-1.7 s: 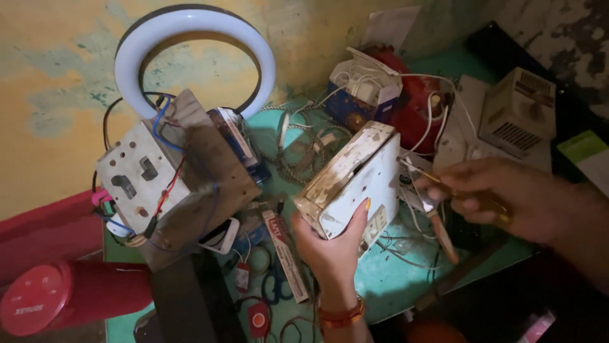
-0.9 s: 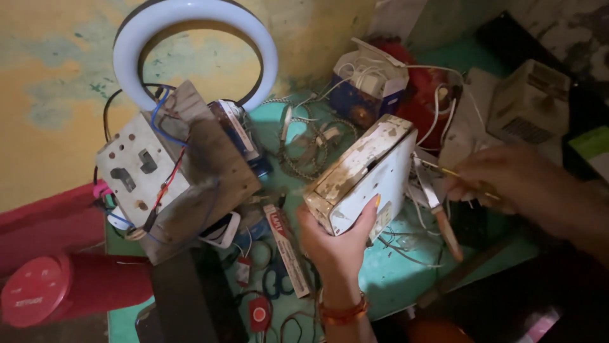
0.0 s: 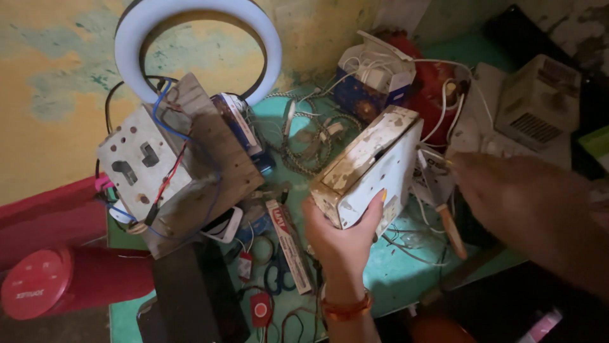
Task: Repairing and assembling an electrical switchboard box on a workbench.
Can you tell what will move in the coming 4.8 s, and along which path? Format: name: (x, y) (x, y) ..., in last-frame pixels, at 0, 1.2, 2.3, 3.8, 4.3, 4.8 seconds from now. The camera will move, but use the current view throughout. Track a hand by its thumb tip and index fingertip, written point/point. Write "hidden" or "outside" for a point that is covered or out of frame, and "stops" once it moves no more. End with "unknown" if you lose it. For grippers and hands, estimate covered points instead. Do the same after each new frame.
yellow-handled screwdriver: (451, 164) (454, 176) (451, 178) (453, 186) (453, 205) (445, 195)
right hand: (470, 195)/(451, 154) (460, 189)/(456, 178) (470, 191)/(458, 185) (450, 206)/(453, 186) (463, 192)/(446, 196) (461, 191)/(443, 197)

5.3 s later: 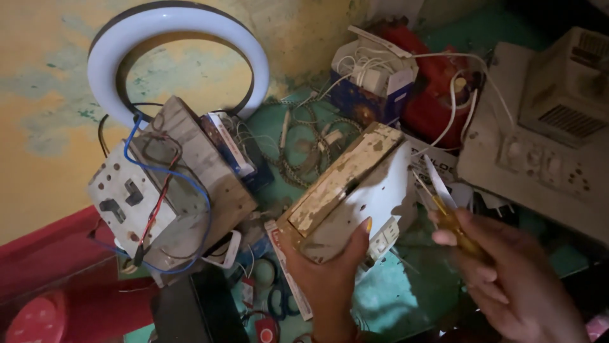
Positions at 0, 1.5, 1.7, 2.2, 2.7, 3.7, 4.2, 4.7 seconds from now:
yellow-handled screwdriver: (449, 219) (460, 204) (451, 199) (462, 213) (457, 216) (461, 216) (447, 207) (439, 178)
right hand: (471, 217)/(452, 222) (468, 224)/(456, 218) (454, 227)/(457, 200) (461, 228)/(470, 205) (452, 232)/(462, 208) (460, 229)/(467, 209) (484, 215)/(466, 240) (480, 231)/(450, 176)

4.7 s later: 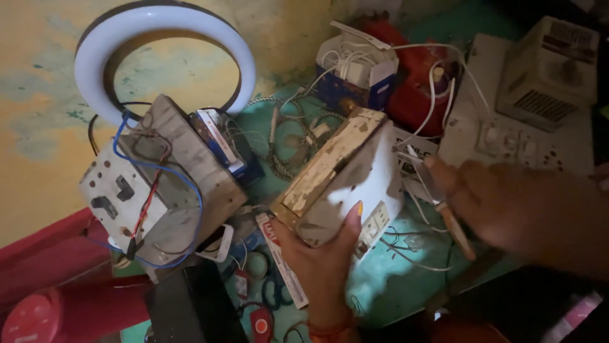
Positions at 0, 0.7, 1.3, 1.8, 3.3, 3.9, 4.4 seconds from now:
yellow-handled screwdriver: (426, 164) (440, 160) (443, 177) (424, 147) (444, 157) (436, 169) (454, 167)
right hand: (468, 214)/(438, 162) (458, 181)/(454, 162) (443, 172)/(443, 188) (443, 184)/(445, 160) (457, 180)/(450, 167) (436, 187)/(445, 177) (410, 153)/(414, 151)

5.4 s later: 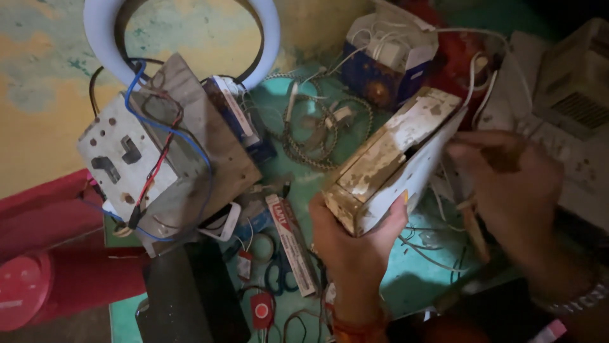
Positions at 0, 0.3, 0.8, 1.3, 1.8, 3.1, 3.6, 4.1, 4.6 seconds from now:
white wooden switchboard box: (395, 160) (390, 159) (393, 159) (397, 160) (395, 161) (402, 160) stops
yellow-handled screwdriver: (504, 160) (495, 159) (507, 146) (505, 152) hidden (506, 174) (502, 202) (500, 201) (497, 200)
right hand: (457, 149)/(465, 140) (460, 139)/(468, 137) (455, 141)/(462, 144) (456, 147)/(464, 144) (452, 152)/(460, 141) (472, 145)/(463, 151) (462, 161)/(460, 160) (476, 169)/(489, 181) (466, 146)/(469, 149)

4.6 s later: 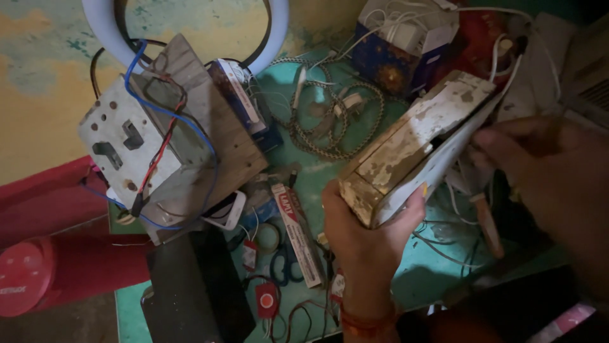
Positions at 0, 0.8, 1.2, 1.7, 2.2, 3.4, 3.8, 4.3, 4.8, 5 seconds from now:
white wooden switchboard box: (420, 149) (365, 180) (352, 177) (363, 177) (363, 177) (363, 177) (363, 177) (371, 179) (355, 179) (345, 170)
yellow-handled screwdriver: (517, 193) (497, 237) (467, 224) hidden hidden hidden (456, 195) (471, 195) (487, 195) (463, 204)
small metal screw: hidden hidden hidden (252, 245) (216, 252) hidden hidden hidden hidden hidden
left hand: (422, 192)/(368, 166) (352, 166)/(316, 150) (343, 178)/(270, 167) (415, 236)/(388, 219) (342, 246)/(328, 237) (298, 200)/(300, 195) (287, 173)/(320, 151) (314, 155)/(328, 164) (315, 149)/(298, 157) (307, 146)/(293, 150)
right hand: (486, 135)/(488, 139) (509, 178)/(506, 175) (456, 182)/(457, 180) (251, 253)/(255, 239) (227, 263)/(228, 252) (465, 185)/(462, 174) (448, 198)/(445, 195) (480, 200)/(466, 186) (506, 200)/(497, 201) (476, 214)/(473, 214)

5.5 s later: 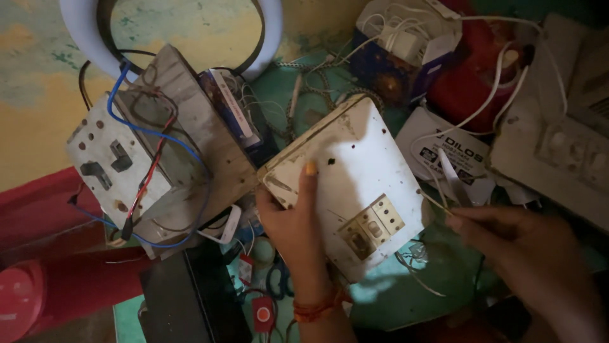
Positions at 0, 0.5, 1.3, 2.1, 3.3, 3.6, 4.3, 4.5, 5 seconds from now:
white wooden switchboard box: (344, 186) (346, 187) (347, 188) (374, 186) (396, 173) (394, 178) (393, 169) stops
yellow-handled screwdriver: (449, 212) (448, 214) (450, 215) (493, 236) (470, 212) (492, 239) (483, 225) (494, 239) (473, 212)
left hand: (307, 167)/(291, 169) (320, 166)/(291, 171) (322, 168)/(293, 175) (376, 193)/(315, 186) (398, 200)/(323, 186) (394, 203)/(327, 186) (396, 202)/(326, 189) (392, 202)/(323, 188) (396, 199)/(329, 190)
right hand: (458, 229)/(463, 228) (460, 229)/(460, 229) (463, 226)/(462, 228) (490, 213)/(463, 228) (486, 228)/(477, 229) (482, 222)/(472, 235) (473, 225)/(470, 205) (491, 220)/(463, 221) (481, 221)/(462, 222)

